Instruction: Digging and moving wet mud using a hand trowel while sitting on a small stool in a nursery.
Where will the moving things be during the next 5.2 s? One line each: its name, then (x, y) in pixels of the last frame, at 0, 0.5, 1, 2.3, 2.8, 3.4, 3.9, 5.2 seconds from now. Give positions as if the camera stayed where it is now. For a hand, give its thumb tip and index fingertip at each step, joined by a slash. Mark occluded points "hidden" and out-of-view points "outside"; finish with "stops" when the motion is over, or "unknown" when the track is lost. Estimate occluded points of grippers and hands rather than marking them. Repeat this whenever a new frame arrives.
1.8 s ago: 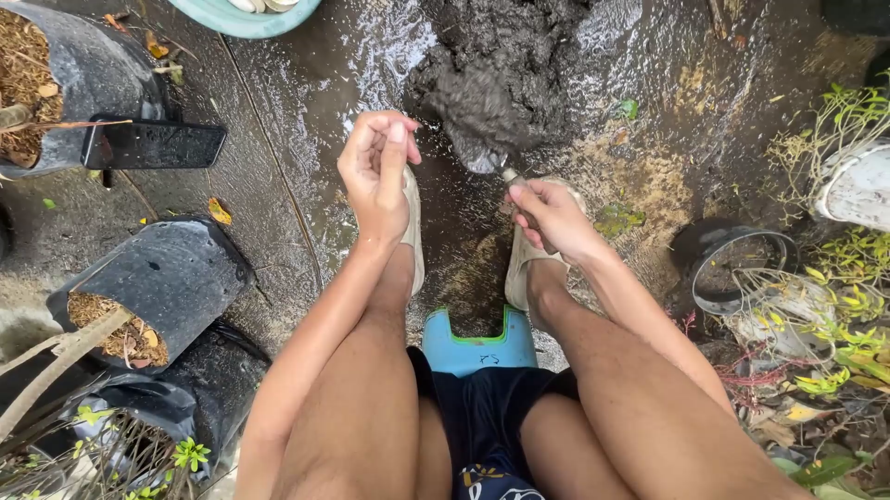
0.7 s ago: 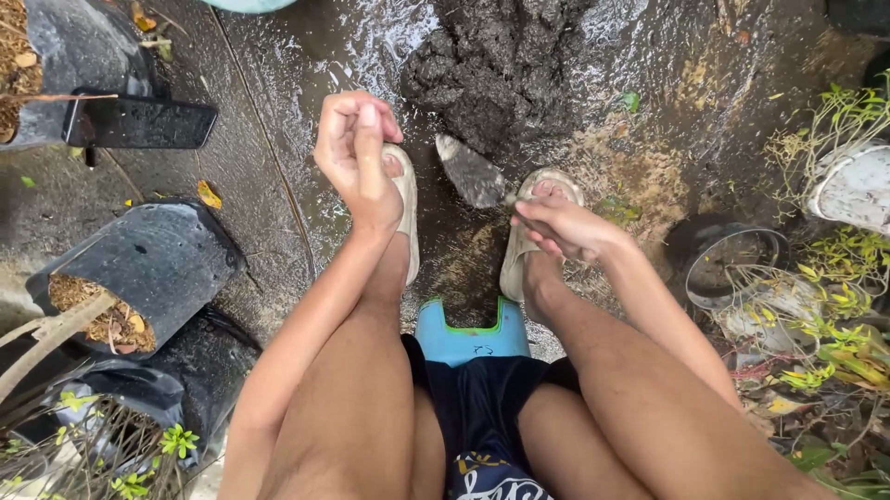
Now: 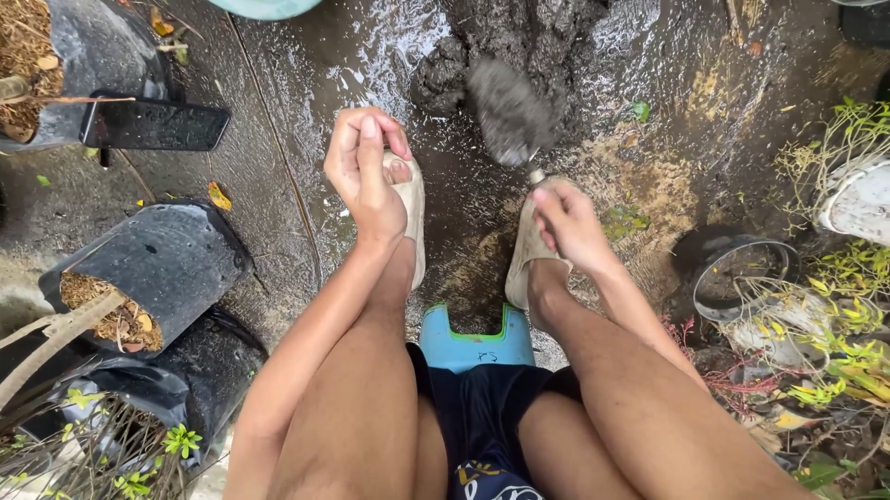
metal hand trowel with wooden handle: (526, 158) (595, 47) (654, 68) (582, 154) (619, 56) (592, 129) (451, 143) (558, 81)
left hand: (364, 122)/(396, 130) (376, 115)/(400, 124) (378, 115)/(401, 123) (479, 145)/(492, 138) (475, 143)/(487, 139) (376, 111)/(382, 100) (382, 115)/(392, 111) (391, 112)/(404, 108)
right hand: (542, 192)/(534, 200) (609, 106)/(617, 73) (641, 125)/(667, 96) (592, 193)/(587, 198) (611, 121)/(621, 73) (584, 203)/(580, 183) (460, 173)/(457, 176) (546, 140)/(546, 145)

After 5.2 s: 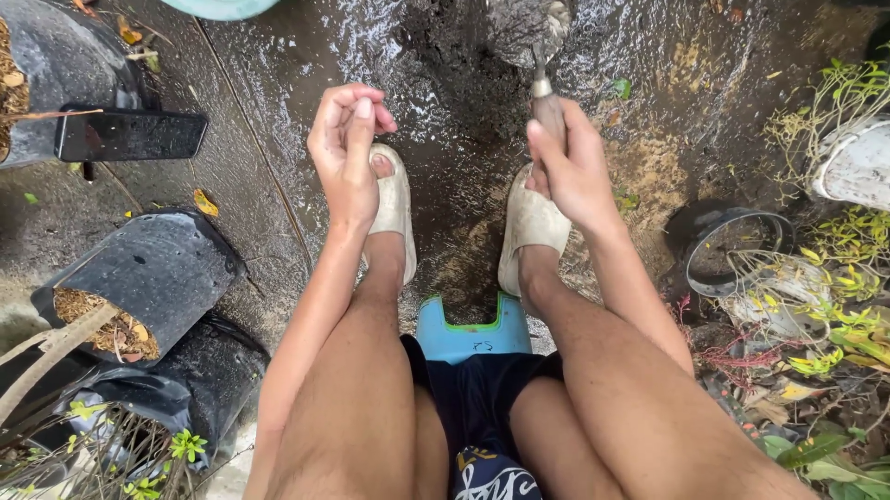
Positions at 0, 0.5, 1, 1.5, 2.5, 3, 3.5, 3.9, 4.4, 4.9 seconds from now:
metal hand trowel with wooden handle: (538, 61) (617, 83) (598, 137) (543, 146) (585, 28) (653, 99) (572, 127) (515, 129) (535, 131) (544, 66)
left hand: (366, 105)/(380, 100) (367, 105)/(380, 103) (371, 107)/(382, 106) (391, 104)/(403, 106) (387, 100)/(399, 102) (382, 104)/(394, 101) (383, 108)/(397, 108) (390, 108)/(401, 106) (383, 108)/(396, 109) (381, 106)/(393, 104)
right hand: (529, 124)/(530, 129) (601, 148)/(611, 121) (609, 179)/(608, 178) (550, 182)/(549, 184) (605, 87)/(602, 25) (682, 154)/(677, 120) (607, 129)/(598, 142) (537, 141)/(527, 144) (572, 152)/(552, 137) (586, 112)/(578, 130)

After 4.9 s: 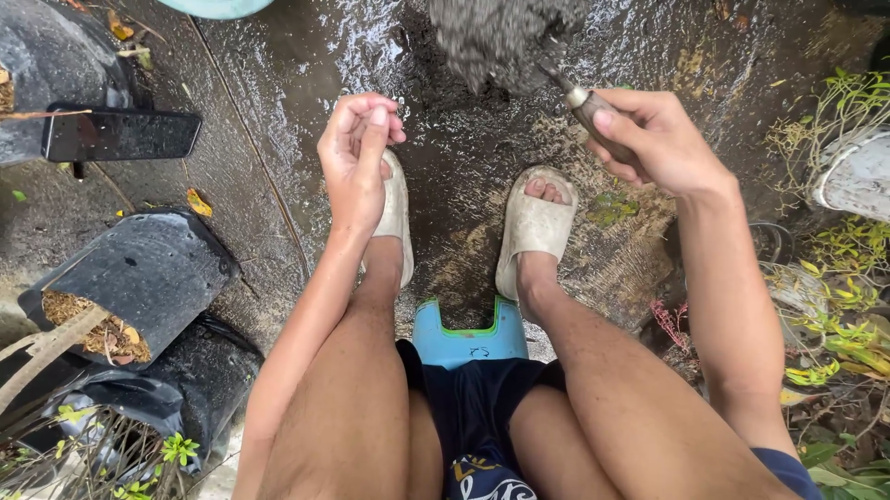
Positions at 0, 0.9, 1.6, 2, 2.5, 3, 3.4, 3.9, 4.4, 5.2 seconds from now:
metal hand trowel with wooden handle: (549, 72) (584, 108) (579, 51) (575, 53) (566, 25) (573, 15) (580, 7) outside outside outside
left hand: (382, 112)/(394, 109) (376, 109)/(387, 104) (373, 111)/(384, 110) (379, 110)/(391, 107) (381, 111)/(394, 111) (392, 110)/(405, 110) (396, 110)/(408, 119) (384, 116)/(396, 113) (400, 117)/(411, 113) (379, 122)/(393, 119)
right hand: (591, 120)/(583, 138) (605, 188)/(586, 179) (587, 77)/(583, 85) (588, 84)/(587, 94) (575, 47)/(581, 67) (557, 3)/(572, 16) (590, 42)/(598, 68) (568, 23)/(571, 48) outside (597, 16)/(636, 43)

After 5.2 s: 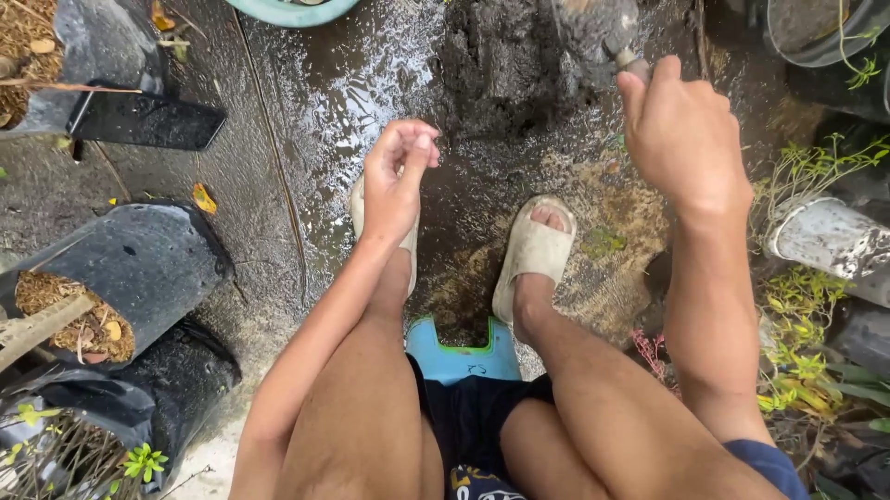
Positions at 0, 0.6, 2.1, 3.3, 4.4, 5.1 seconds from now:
metal hand trowel with wooden handle: (615, 47) (488, 79) (527, 192) (516, 152) (565, 111) (598, 130)
right hand: (631, 71)/(655, 98) (491, 98)/(526, 108) (558, 223)/(568, 245) (546, 179)/(555, 201) (570, 140)/(574, 156) (592, 153)/(590, 164)

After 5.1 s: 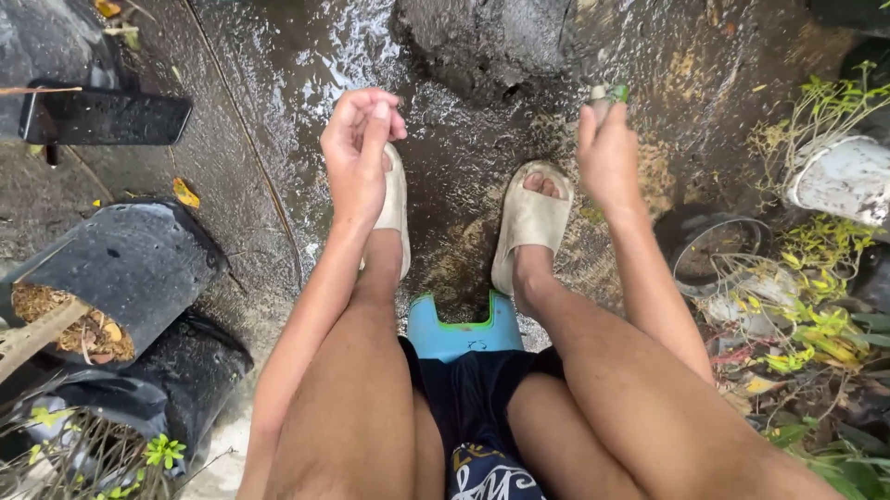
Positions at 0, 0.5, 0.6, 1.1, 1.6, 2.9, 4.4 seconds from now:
metal hand trowel with wooden handle: (591, 83) (637, 138) (623, 140) (547, 116) (561, 129) (569, 12) (501, 103)
right hand: (586, 111)/(585, 122) (648, 181)/(656, 204) (636, 183)/(644, 194) (552, 150)/(566, 155) (567, 170)/(583, 166) (581, 60)/(590, 57) (509, 147)/(531, 152)

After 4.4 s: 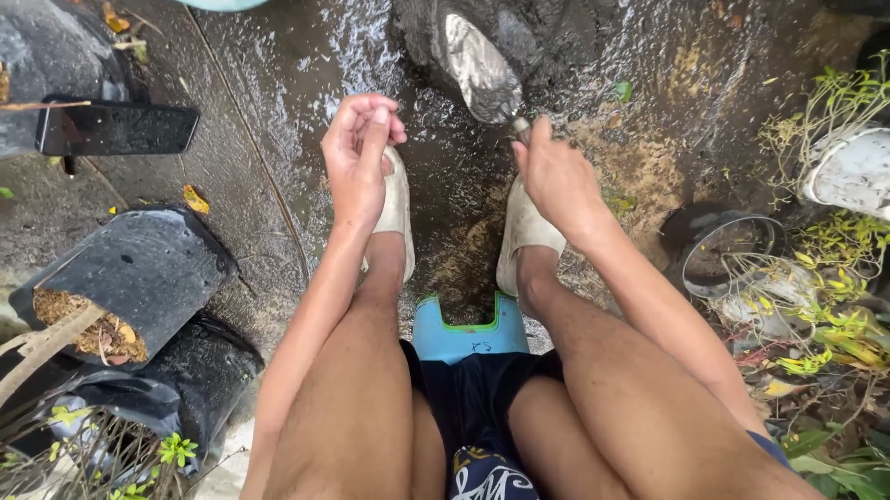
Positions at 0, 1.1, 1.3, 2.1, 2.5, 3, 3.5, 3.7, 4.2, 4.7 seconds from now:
metal hand trowel with wooden handle: (501, 106) (527, 80) (547, 121) (546, 95) (512, 172) (503, 137) (517, 104) (527, 65) (523, 56) (522, 52)
right hand: (509, 150)/(532, 154) (545, 117)/(560, 123) (562, 157)/(579, 164) (564, 135)/(578, 145) (535, 199)/(556, 203) (522, 161)/(535, 163) (549, 122)/(547, 133) (562, 74)/(541, 102) (540, 103)/(555, 97) (528, 86)/(540, 92)

